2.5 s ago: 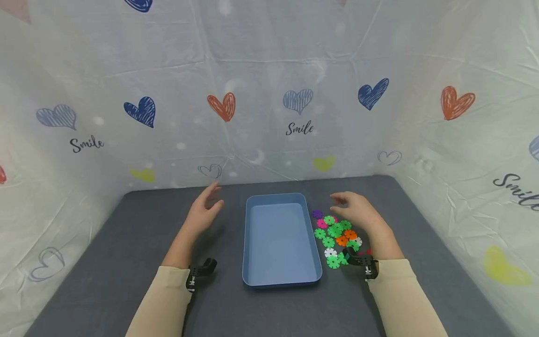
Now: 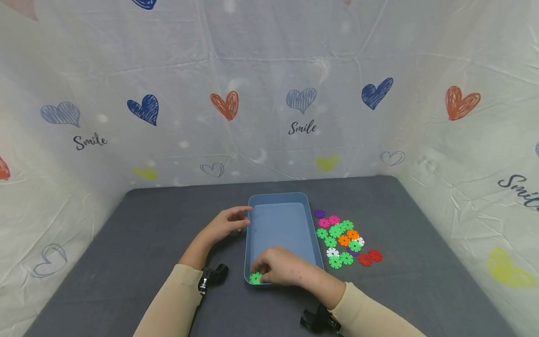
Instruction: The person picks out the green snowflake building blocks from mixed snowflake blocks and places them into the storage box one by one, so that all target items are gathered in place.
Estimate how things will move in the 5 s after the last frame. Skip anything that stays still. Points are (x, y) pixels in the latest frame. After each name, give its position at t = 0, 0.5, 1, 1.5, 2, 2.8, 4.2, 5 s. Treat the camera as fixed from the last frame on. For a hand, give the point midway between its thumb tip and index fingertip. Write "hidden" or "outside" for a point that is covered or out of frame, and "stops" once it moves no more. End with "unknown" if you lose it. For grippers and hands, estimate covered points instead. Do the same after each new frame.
green snowflake block: (335, 231) (335, 231) (335, 231) (333, 226) (314, 194) (265, 253) (258, 259) (258, 259)
right hand: (253, 279) (283, 231) (325, 227) (333, 231) (308, 195) (262, 255) (318, 222) (319, 234)

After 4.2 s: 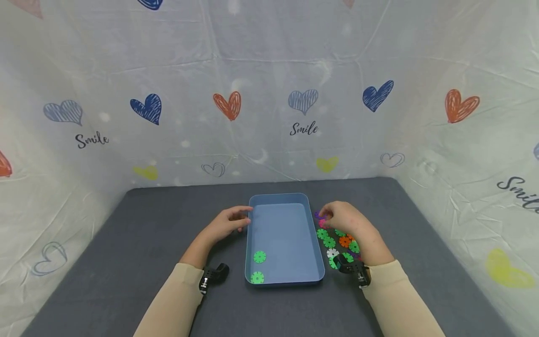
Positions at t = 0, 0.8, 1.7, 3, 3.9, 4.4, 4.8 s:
green snowflake block: (323, 234) (321, 231) (323, 222) (262, 246) (257, 247) stops
right hand: (319, 222) (319, 235) (322, 227) (262, 257) (297, 220) (327, 248) (330, 240)

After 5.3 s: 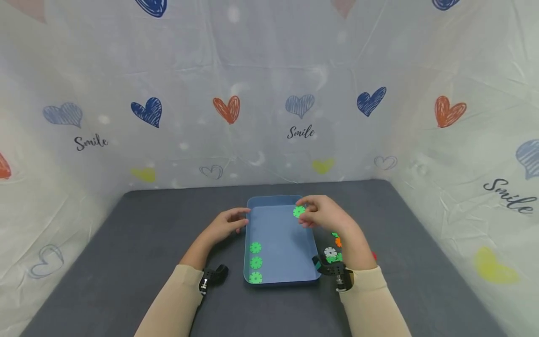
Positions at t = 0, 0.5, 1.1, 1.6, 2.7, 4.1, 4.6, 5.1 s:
green snowflake block: (299, 212) (262, 233) (255, 232) stops
green snowflake block: (337, 230) (337, 230) (337, 230) hidden (312, 197) (262, 221) (255, 221) (256, 220)
right hand: (296, 212) (259, 233) (255, 227) (313, 213) (310, 195) (260, 231) (255, 230) (282, 206)

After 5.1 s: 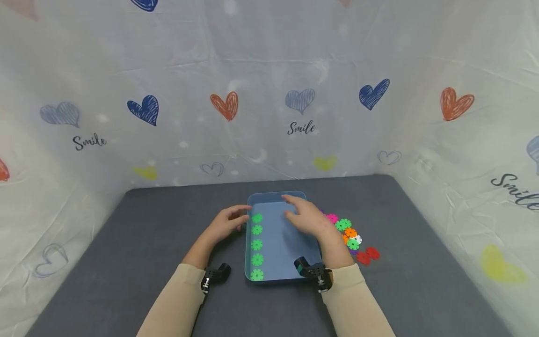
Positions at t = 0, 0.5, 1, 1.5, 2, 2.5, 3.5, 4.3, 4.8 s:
green snowflake block: (345, 224) (344, 225) (343, 224) (342, 220) (343, 214) (316, 199) (273, 272) stops
right hand: (282, 204) (340, 220) (342, 222) (341, 228) (340, 217) (314, 197) (270, 276) (306, 217) (345, 220)

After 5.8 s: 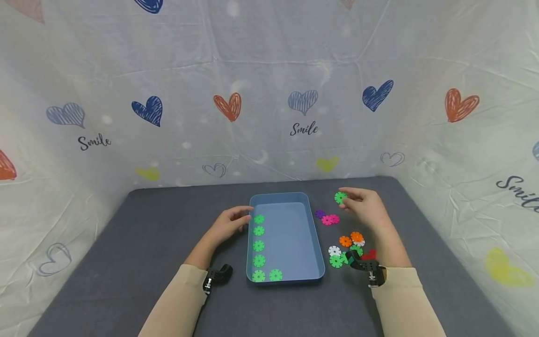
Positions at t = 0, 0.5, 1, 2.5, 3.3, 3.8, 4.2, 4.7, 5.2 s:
green snowflake block: (340, 198) (304, 210) (279, 241) (275, 260) stops
green snowflake block: (336, 261) (336, 261) hidden (334, 259) (326, 233) (300, 217) (283, 246) (274, 245) (273, 244)
right hand: (340, 196) (304, 207) (276, 240) (333, 256) (326, 238) (297, 217) (279, 247) (274, 244) (315, 236)

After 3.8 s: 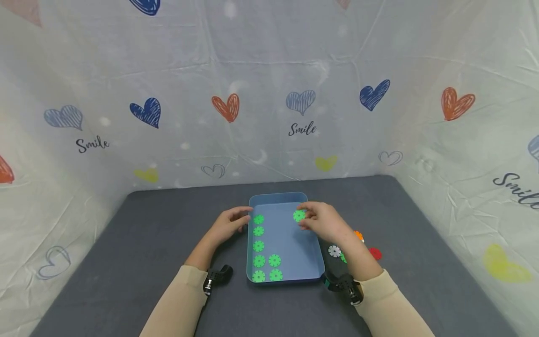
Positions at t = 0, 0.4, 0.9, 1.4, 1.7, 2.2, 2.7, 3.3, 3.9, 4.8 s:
green snowflake block: (299, 216) (283, 245) (274, 245) stops
green snowflake block: (345, 257) (345, 257) (345, 257) (345, 257) (345, 256) (342, 241) (297, 228) (277, 229) (270, 228) (270, 228)
right hand: (296, 217) (278, 247) (274, 244) (314, 236) (347, 260) (340, 247) (294, 229) (278, 228) (280, 224) (348, 249)

